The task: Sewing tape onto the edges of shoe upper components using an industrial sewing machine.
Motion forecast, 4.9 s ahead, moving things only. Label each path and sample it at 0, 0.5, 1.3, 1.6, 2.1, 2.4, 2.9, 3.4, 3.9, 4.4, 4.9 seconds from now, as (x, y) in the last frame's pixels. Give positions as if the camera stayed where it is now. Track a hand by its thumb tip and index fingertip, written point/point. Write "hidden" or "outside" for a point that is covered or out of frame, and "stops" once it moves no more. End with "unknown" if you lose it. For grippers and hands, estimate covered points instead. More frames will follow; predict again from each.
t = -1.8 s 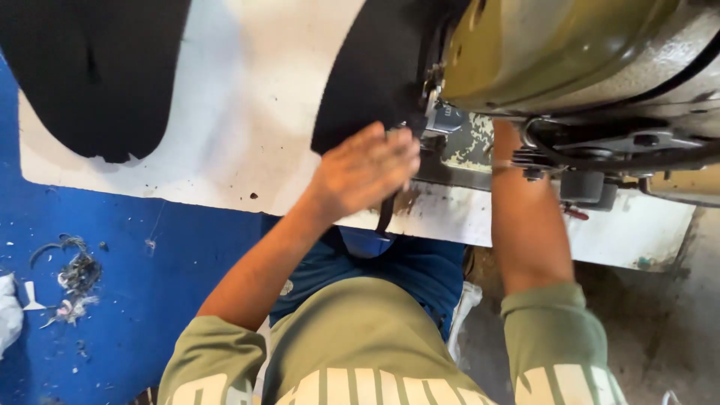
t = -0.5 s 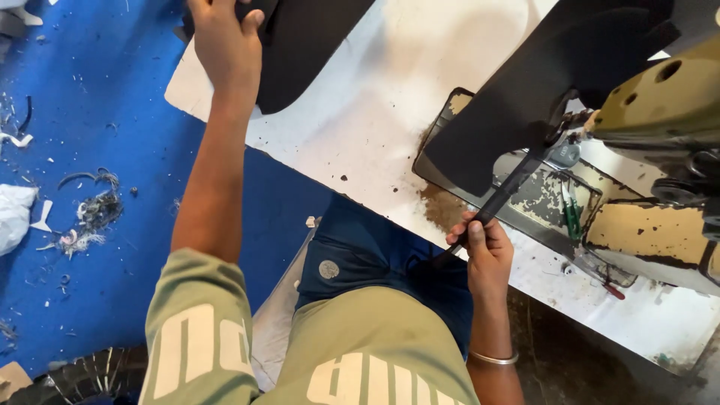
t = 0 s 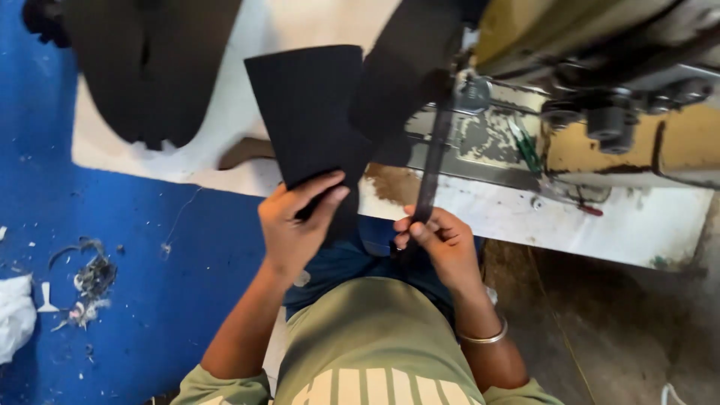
black shoe upper piece: (315, 135) (427, 102) (419, 91) (425, 84) (427, 85) (429, 84) (435, 82) (438, 102) (437, 101) (447, 98) (450, 94)
black binding tape: (431, 180) (426, 202) (412, 201) (410, 196) (416, 207) (421, 206) (422, 204) (429, 211) (417, 205) (420, 198) (432, 195)
left hand: (344, 190)/(339, 170) (414, 164)/(410, 129) (410, 149)/(401, 114) (410, 140)/(402, 105) (434, 156)/(451, 134) (436, 146)/(451, 133) (435, 153)/(448, 139) (437, 159)/(449, 147) (441, 154)/(448, 143) (438, 152)/(448, 139) (436, 151)/(452, 135)
right hand: (416, 226)/(409, 212) (416, 262)/(407, 235) (397, 255)/(386, 237) (396, 252)/(385, 234) (450, 257)/(454, 238) (683, 232)/outside (677, 245)/(661, 251) (468, 194)/(462, 170) (454, 195)/(463, 168) (455, 181)/(467, 154) (448, 177)/(462, 153)

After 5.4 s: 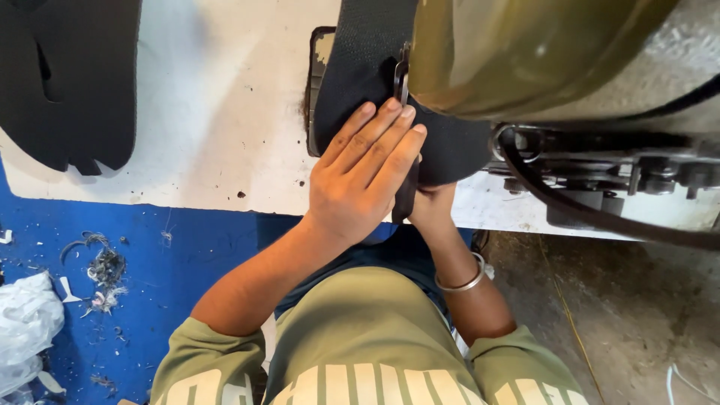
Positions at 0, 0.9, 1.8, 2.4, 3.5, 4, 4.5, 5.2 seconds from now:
black shoe upper piece: (388, 90) (390, 91) (382, 78) (365, 63) (362, 71) (341, 56) (319, 60) (319, 60)
black shoe upper piece: (62, 81) (62, 81) (62, 81) (62, 81) (62, 81) (62, 81) (62, 81) (76, 66)
black binding tape: (404, 200) (378, 204) (403, 202) (406, 195) (393, 197) (370, 195) (415, 144) (416, 138)
left hand: (411, 149)/(418, 124) (385, 138)/(392, 119) (413, 148)/(419, 131) (403, 145)/(418, 124) (400, 146)/(413, 136) (389, 138)/(394, 126) (300, 205)/(303, 198) (45, 51)/(32, 26)
right hand: (398, 166)/(408, 139) (307, 147)/(321, 115) (463, 124)/(486, 104) (411, 152)/(425, 135) (404, 140)/(426, 142) (417, 141)/(427, 142) (412, 149)/(399, 139) (404, 169)/(386, 164)

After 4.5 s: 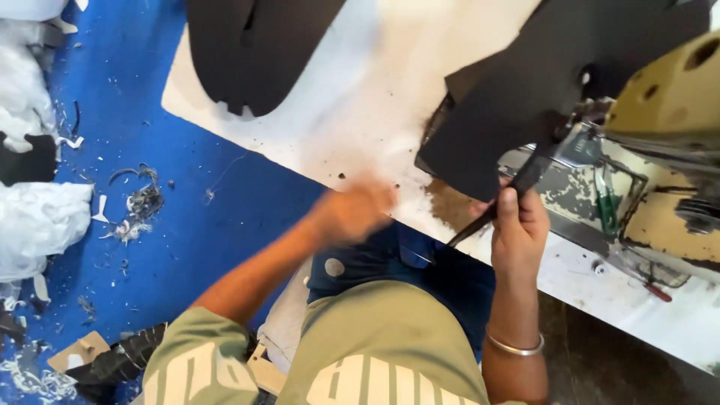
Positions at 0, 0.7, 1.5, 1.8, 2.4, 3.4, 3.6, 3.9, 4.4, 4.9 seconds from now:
black shoe upper piece: (253, 39) (273, 30) (370, 201) (467, 142) (503, 121) (522, 116) (523, 111) (519, 110) (508, 142) (522, 140)
black binding tape: (512, 189) (512, 185) (497, 192) (493, 215) (477, 218) (506, 234) (503, 233) (499, 232) (478, 230) (501, 230)
left hand: (376, 208)/(382, 202) (247, 11)/outside (362, 206)/(352, 163) (466, 196)/(474, 165) (494, 174)/(498, 128) (518, 181)/(543, 167) (519, 179)/(542, 168) (513, 183)/(536, 169) (511, 189)/(521, 179) (526, 186)/(538, 174)
right hand: (508, 192)/(497, 181) (491, 208)/(473, 199) (475, 232)/(461, 218) (469, 272)/(457, 241) (448, 270)/(436, 241) (566, 218)/(546, 225) (578, 184)/(552, 185) (551, 185)/(513, 184) (523, 233)/(532, 212) (517, 216)/(536, 191)

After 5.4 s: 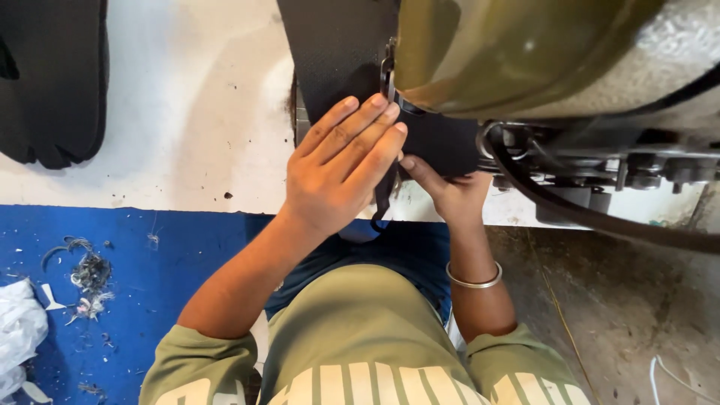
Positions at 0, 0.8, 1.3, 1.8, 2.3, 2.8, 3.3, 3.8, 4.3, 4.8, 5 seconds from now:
black shoe upper piece: (371, 90) (361, 92) (348, 82) (353, 76) (344, 70) (337, 84) (330, 75) (335, 68) (324, 79) (322, 67) (326, 65)
black binding tape: (384, 197) (381, 185) (379, 178) (379, 193) (386, 189) (375, 184) (372, 186) (373, 190) (383, 213) (379, 201) (378, 201)
left hand: (394, 143)/(399, 126) (387, 143)/(395, 123) (377, 144)/(393, 123) (389, 142)/(398, 125) (391, 141)/(398, 118) (385, 142)/(391, 121) (380, 138)/(392, 125) (384, 137)/(394, 120) (398, 153)/(386, 148) (391, 146)/(395, 134) (393, 140)/(396, 134)
right hand: (405, 161)/(421, 131) (360, 166)/(375, 127) (313, 152)/(315, 121) (463, 127)/(468, 119) (405, 150)/(425, 124) (395, 167)/(394, 149) (387, 148)/(380, 130) (395, 152)/(379, 156) (385, 251)/(374, 244) (386, 224)/(373, 215) (420, 202)/(406, 188)

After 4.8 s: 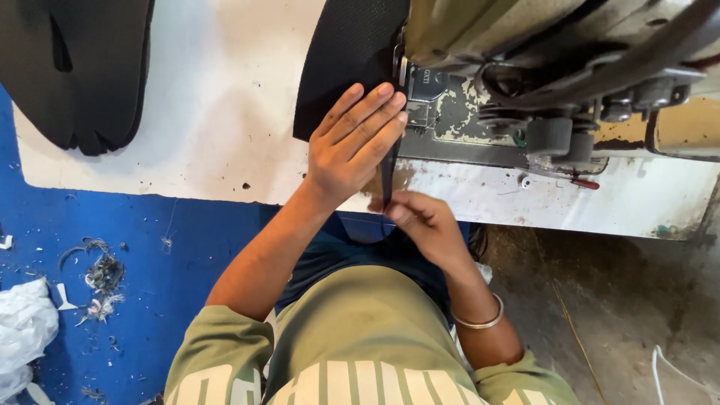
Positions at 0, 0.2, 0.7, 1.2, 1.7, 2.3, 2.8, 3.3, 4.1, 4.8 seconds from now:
black shoe upper piece: (343, 56) (347, 55) (350, 45) (347, 83) stops
black shoe upper piece: (70, 65) (70, 65) (70, 65) (70, 65) (70, 65) (70, 65) (70, 65) (70, 65) (82, 45) (106, 114)
black binding tape: (388, 178) (388, 174) (393, 154) (398, 164) outside outside (402, 247) (376, 207) (376, 165) (389, 140)
left hand: (402, 129)/(406, 116) (403, 123)/(407, 116) (409, 108)/(418, 98) (354, 270)/(356, 262) outside/(399, 390) (193, 306)/(203, 293) (321, 298)/(336, 267) (363, 291)/(355, 264) (161, 91)/(68, 60) (114, 201)/(42, 161)
right hand: (393, 210)/(381, 203) (426, 189)/(413, 178) (434, 187)/(424, 178) (395, 199)/(377, 194) outside outside (372, 313)/(373, 289) (396, 237)/(403, 214) (394, 154)/(371, 135) (381, 182)/(369, 174)

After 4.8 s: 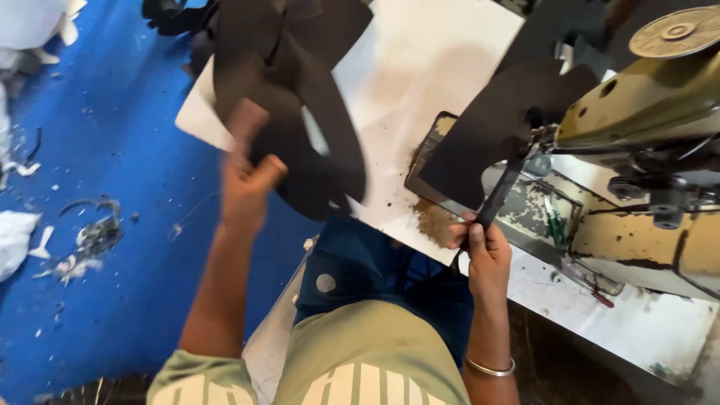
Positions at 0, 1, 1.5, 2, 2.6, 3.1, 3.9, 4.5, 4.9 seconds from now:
black shoe upper piece: (292, 101) (476, 167) (474, 154) (477, 144) (483, 148) (479, 169) (487, 165) (480, 166) (467, 163)
black binding tape: (497, 197) (479, 241) (465, 239) (458, 235) (482, 240) (475, 232) (495, 227) hidden hidden
left hand: (273, 163)/(250, 113) (476, 219)/(483, 179) (476, 200)/(473, 160) (481, 185)/(478, 146) (497, 208)/(514, 193) (496, 208)/(506, 198) (506, 202)/(517, 190) (510, 201)/(519, 187) (502, 200)/(516, 189)
right hand: (477, 226)/(464, 218) (455, 301)/(448, 277) (433, 299)/(426, 278) (429, 289)/(421, 270) (523, 256)/(504, 247) (492, 251)/(505, 237) (485, 228)/(500, 213) (440, 226)/(459, 205) (414, 224)/(423, 204)

